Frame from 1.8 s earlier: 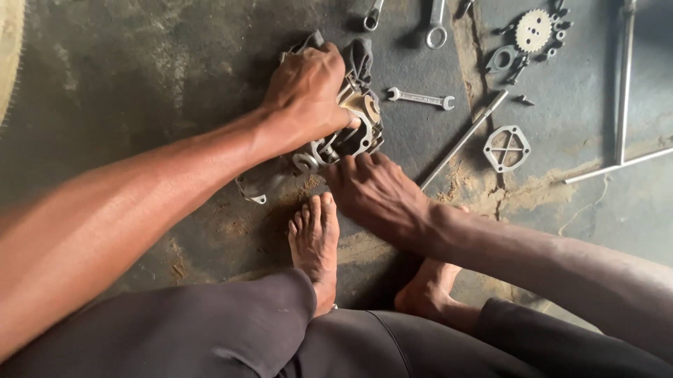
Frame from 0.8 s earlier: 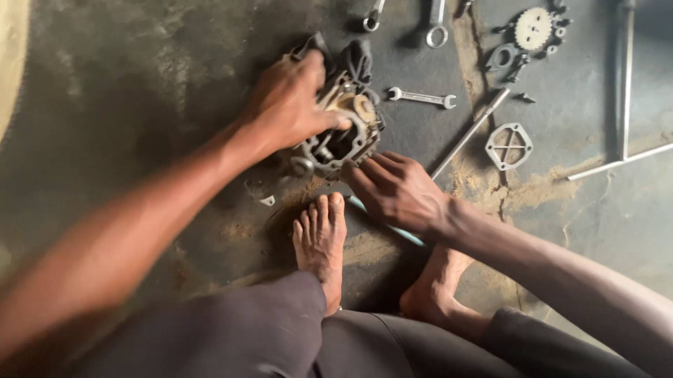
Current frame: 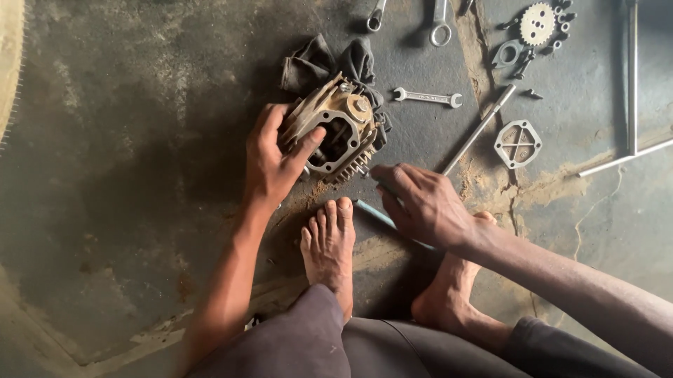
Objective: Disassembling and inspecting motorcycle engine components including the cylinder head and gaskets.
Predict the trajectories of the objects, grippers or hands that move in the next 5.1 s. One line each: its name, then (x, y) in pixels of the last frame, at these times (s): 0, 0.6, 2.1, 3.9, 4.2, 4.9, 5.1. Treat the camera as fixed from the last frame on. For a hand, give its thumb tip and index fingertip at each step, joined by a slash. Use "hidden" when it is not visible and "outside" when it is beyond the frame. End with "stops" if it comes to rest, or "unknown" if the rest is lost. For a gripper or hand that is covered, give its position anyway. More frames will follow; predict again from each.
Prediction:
motorcycle cylinder head: (331, 134) (326, 135) (338, 123) (371, 125) (375, 120) (378, 123) (382, 118)
T-handle socket wrench with teal handle: (448, 169) (448, 169) hidden hidden (549, 188) (563, 183) (560, 183)
small green screwdriver: (373, 175) (371, 179) (392, 158) stops
finned metal side cover: (353, 166) (350, 168) (380, 132) (410, 134) (413, 129) (416, 130) (420, 128)
left hand: (323, 131)/(300, 123) (329, 193)/(284, 100) (358, 178)/(294, 117) (359, 141)/(337, 111) (361, 139)/(337, 111) (387, 114)/(352, 122) (389, 103)/(356, 97)
right hand: (381, 190)/(377, 174) (381, 209)/(371, 183) unknown

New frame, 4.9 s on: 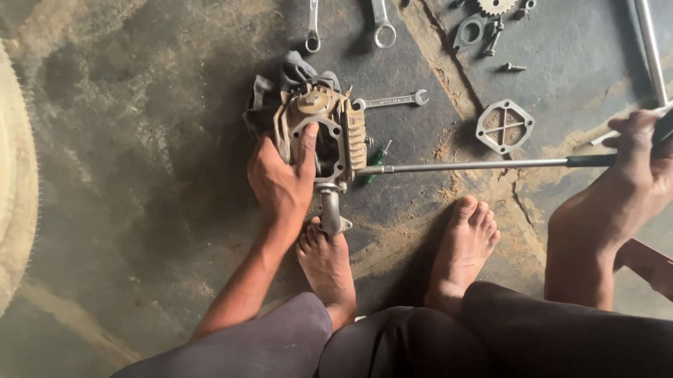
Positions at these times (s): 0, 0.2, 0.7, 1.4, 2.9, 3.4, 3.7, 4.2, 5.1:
motorcycle cylinder head: (318, 142) (313, 140) (310, 135) (310, 132) (307, 128) (308, 128) (313, 129) (312, 132) (306, 133)
T-handle socket wrench with teal handle: (520, 164) (517, 164) (508, 147) (498, 137) (515, 132) (499, 95) (495, 91) (506, 90) (482, 102)
finned metal side cover: (357, 140) (354, 139) (351, 133) (350, 131) (347, 128) (348, 135) stops
left hand: (320, 133)/(296, 146) (312, 126)/(287, 126) (305, 125)/(287, 119) (304, 119)/(284, 123) (298, 116)/(278, 117) (302, 116)/(282, 115) (301, 116)/(282, 109) (300, 115)/(280, 118) (301, 118)/(280, 129)
right hand: (644, 119)/(640, 117) (629, 133)/(619, 132) (660, 145)/(632, 122) (656, 159)/(620, 125) (643, 124)/(625, 123) (624, 90)/(603, 88) (605, 86)/(589, 77) (614, 87)/(635, 67) (612, 118)/(587, 96)

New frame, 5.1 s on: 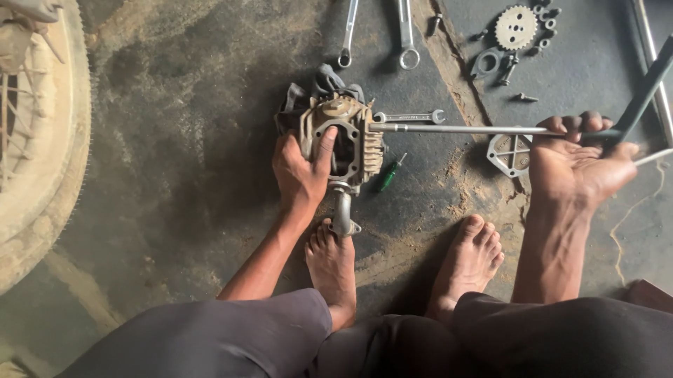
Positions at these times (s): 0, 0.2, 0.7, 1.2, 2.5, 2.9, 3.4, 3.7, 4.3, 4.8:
T-handle socket wrench with teal handle: (505, 130) (503, 129) (516, 131) (510, 139) (520, 136) (506, 137) (510, 148) (521, 138) (509, 140) (501, 143)
right hand: (636, 152)/(609, 129) (637, 150)/(612, 134) (657, 134)/(659, 116) (640, 137)/(617, 159) outside (598, 146)/(599, 130) (616, 159)/(592, 141) (604, 163)/(604, 149) (609, 150)/(588, 143) (595, 150)/(592, 131)

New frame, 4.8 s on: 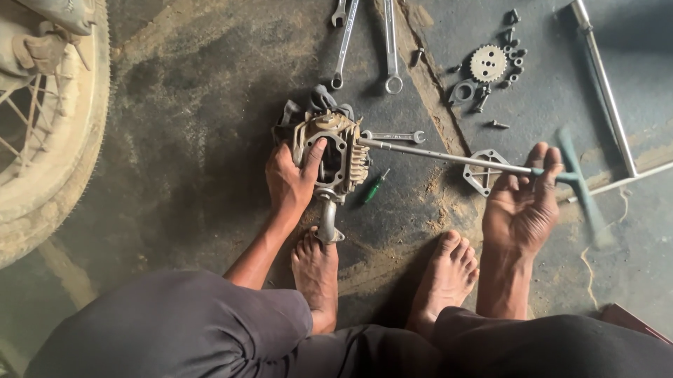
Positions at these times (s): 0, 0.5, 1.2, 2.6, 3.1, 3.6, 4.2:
T-handle socket wrench with teal handle: (478, 163) (485, 162) (499, 189) (471, 196) (476, 191) (472, 197) (476, 189)
right hand: (557, 169)/(555, 154) (557, 175)/(559, 157) (598, 208)/(576, 181) (544, 197)/(532, 193) (554, 194)/(550, 191) (551, 198)/(536, 195) (552, 194)/(548, 174)

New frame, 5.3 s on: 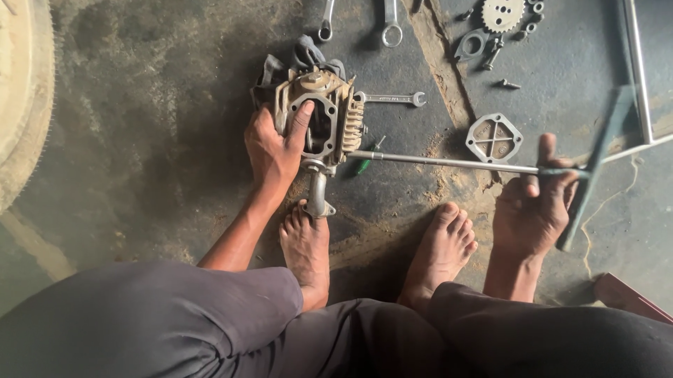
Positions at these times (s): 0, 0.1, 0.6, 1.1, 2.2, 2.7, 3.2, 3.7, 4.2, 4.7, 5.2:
T-handle socket wrench with teal handle: (478, 165) (485, 161) (484, 158) (483, 157) (486, 165) (543, 157) (506, 164) (485, 175) stops
right hand: (568, 170)/(554, 161) (581, 179)/(580, 154) (560, 167)/(567, 135) (571, 168)/(560, 133) (593, 178)/(573, 149) (625, 202)/(603, 177) (597, 202)/(575, 175) (562, 201)/(536, 188) (358, 160)/(360, 156) (354, 156)/(354, 154) (350, 155)/(357, 152)

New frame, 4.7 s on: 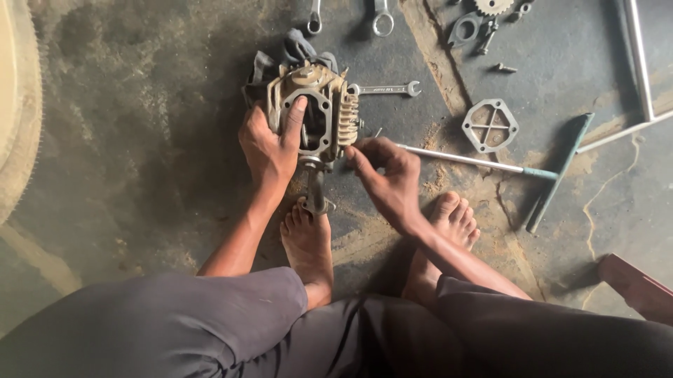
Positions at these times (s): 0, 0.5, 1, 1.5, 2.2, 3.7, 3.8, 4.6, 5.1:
right hand: (349, 154)/(350, 152) (345, 153)/(353, 149) (345, 156)/(357, 147) (345, 156)/(354, 148) (350, 157)/(356, 147) (347, 158)/(355, 148) (351, 158)/(358, 149) (347, 166)/(366, 99) (344, 169)/(369, 104)

